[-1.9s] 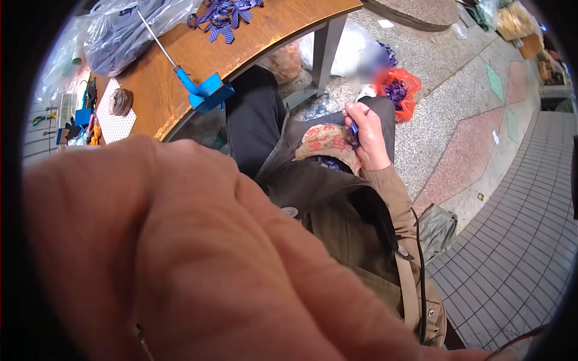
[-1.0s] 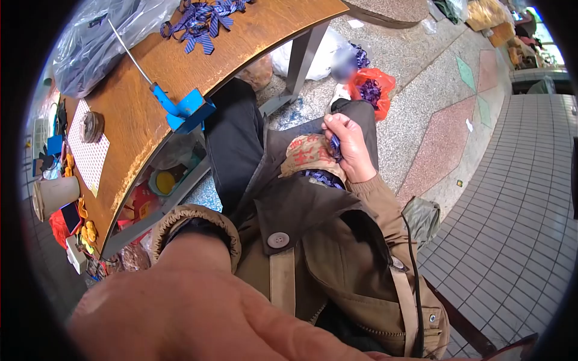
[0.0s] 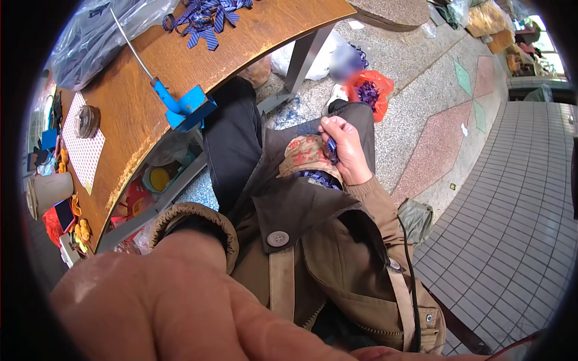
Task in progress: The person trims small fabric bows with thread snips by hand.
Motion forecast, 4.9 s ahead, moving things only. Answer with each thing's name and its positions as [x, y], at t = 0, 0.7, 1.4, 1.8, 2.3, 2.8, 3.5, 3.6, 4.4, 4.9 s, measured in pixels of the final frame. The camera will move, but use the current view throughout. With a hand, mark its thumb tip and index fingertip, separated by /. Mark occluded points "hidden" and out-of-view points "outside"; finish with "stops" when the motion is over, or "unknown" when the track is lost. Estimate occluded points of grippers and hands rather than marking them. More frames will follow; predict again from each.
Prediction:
light blue thread snips: hidden [208, 132] hidden hidden [299, 117] [316, 130] [311, 121] [309, 120] [297, 116] [291, 121]
small blue striped fabric tie: hidden hidden hidden hidden hidden hidden [331, 133] [330, 133] [327, 123] [314, 117]
bunch of blue striped fabric ties: [331, 149] [339, 142] [340, 144] [339, 144] [338, 136] [335, 134] [333, 138] [334, 139] [337, 131] [325, 142]
left hand: [157, 335]/[156, 354] [201, 147]/[209, 105] [175, 250]/[113, 200] [206, 317]/[149, 348] [311, 121]/[319, 116] [327, 141]/[324, 142] [325, 132]/[321, 134] [322, 132]/[317, 134] [315, 132]/[314, 124] [308, 125]/[305, 120]
right hand: [325, 122]/[324, 128] [337, 109]/[332, 118] [337, 112]/[332, 119] [336, 114]/[332, 121] [341, 105]/[333, 113] [346, 105]/[332, 109] [338, 105]/[328, 111] [339, 104]/[329, 111] [340, 110]/[333, 109] [323, 122]/[318, 122]

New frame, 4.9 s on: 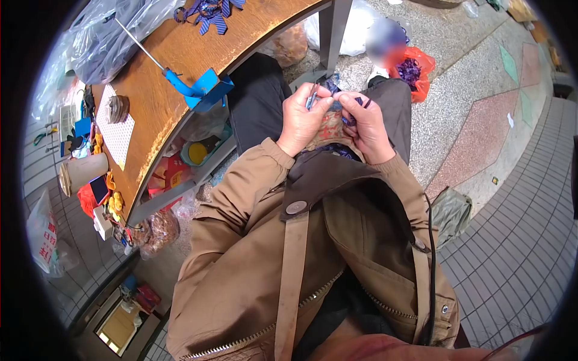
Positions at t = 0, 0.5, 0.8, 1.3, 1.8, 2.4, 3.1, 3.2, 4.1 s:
light blue thread snips: [312, 97] [322, 102] [323, 95] [327, 99] [317, 93] [314, 93] [329, 96] [328, 94] [328, 101]
small blue striped fabric tie: [336, 93] [344, 98] [346, 93] [346, 96] [347, 93] [355, 90] [350, 94] [350, 94] [357, 93]
bunch of blue striped fabric ties: [348, 118] [348, 118] [350, 116] [351, 115] [352, 114] [358, 111] [355, 114] [355, 114] [360, 110]
left hand: [330, 101]/[326, 96] [335, 110]/[334, 105] [327, 102]/[325, 94] [325, 103]/[325, 95] [325, 97]/[325, 96] [323, 95]/[324, 98] [327, 102]/[328, 96] [326, 101]/[326, 96] [328, 107]/[329, 101]
right hand: [344, 98]/[341, 97] [344, 98]/[342, 99] [349, 100]/[348, 101] [343, 103]/[342, 101] [342, 105]/[341, 104] [352, 99]/[353, 98] [348, 102]/[347, 102] [348, 104]/[347, 104] [365, 89]/[361, 92]

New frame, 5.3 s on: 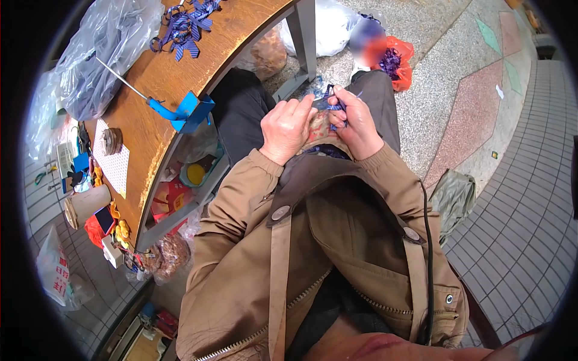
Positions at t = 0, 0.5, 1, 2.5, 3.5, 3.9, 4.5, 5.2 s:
light blue thread snips: [315, 99] [315, 101] [313, 102] [296, 103] [301, 109] [301, 113] stops
small blue striped fabric tie: [331, 96] [330, 97] [328, 98] [324, 104] [318, 117] [330, 119] [319, 114] [314, 109]
bunch of blue striped fabric ties: [336, 111] [336, 112] [334, 114] [332, 121] [328, 136] [330, 130] stops
left hand: [309, 108]/[310, 97] [309, 109]/[312, 97] [308, 111]/[309, 99] [302, 111]/[306, 105] [305, 110]/[305, 107] [312, 116]/[312, 121] [313, 121]/[307, 122] [296, 114]/[298, 106]
right hand: [339, 88]/[336, 92] [339, 88]/[336, 93] [338, 89]/[335, 94] [329, 101]/[328, 104] [318, 122]/[318, 120] [321, 115]/[322, 113] [316, 118]/[318, 117] [314, 114]/[315, 114]

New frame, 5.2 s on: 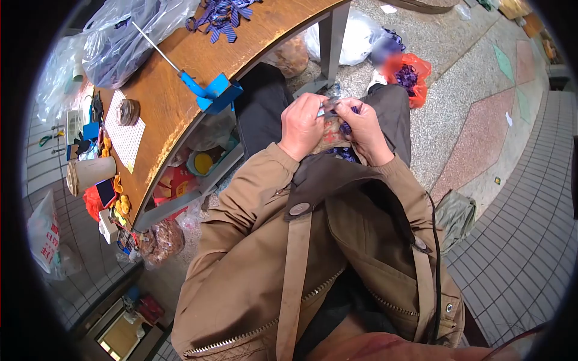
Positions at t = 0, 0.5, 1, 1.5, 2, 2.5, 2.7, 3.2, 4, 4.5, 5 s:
light blue thread snips: [322, 110] [320, 99] [322, 104] [325, 99] [318, 107] [308, 102] [247, 63] [327, 104] [320, 99] [320, 101] [331, 101]
small blue striped fabric tie: [336, 106] [334, 104] [334, 107] [331, 109] [335, 103] [331, 96] [267, 52] [214, 35] stops
bunch of blue striped fabric ties: [347, 126] [354, 122] [351, 123] [351, 123] [351, 123] [365, 114] [365, 111] [364, 108] [351, 125] [352, 125] hidden
small blue striped fabric tie: hidden hidden hidden hidden hidden hidden hidden [353, 105] [337, 102] [342, 100] [352, 96]
left hand: [320, 108]/[323, 100] [321, 106]/[318, 98] [324, 109]/[320, 101] [323, 108]/[320, 105] [328, 113]/[326, 113] [320, 106]/[320, 104] [269, 57]/[268, 50] [335, 108]/[340, 97] [322, 103]/[324, 99] [331, 108]/[332, 101] [329, 107]/[329, 96]
right hand: [337, 110]/[337, 111] [347, 102]/[347, 104] [345, 106]/[344, 107] [342, 108]/[341, 107] [341, 103]/[338, 103] [369, 91]/[365, 94] [369, 88]/[361, 93] [370, 88]/[359, 88] [348, 104]/[346, 102] [344, 108]/[344, 110] [349, 103]/[349, 104]

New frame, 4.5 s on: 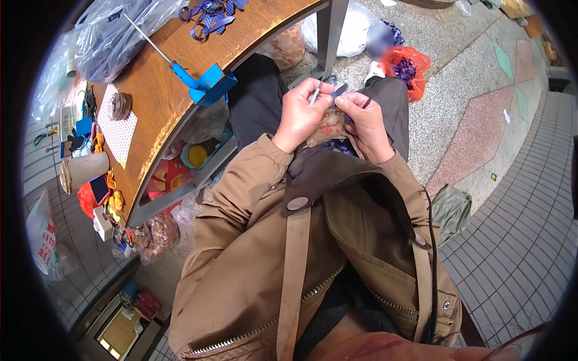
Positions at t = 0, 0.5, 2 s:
light blue thread snips: [316, 93] [328, 93] [324, 96]
bunch of blue striped fabric ties: [349, 118] hidden [364, 113]
right hand: [341, 101]/[341, 102] [346, 95]/[347, 96] [362, 89]/[357, 92]

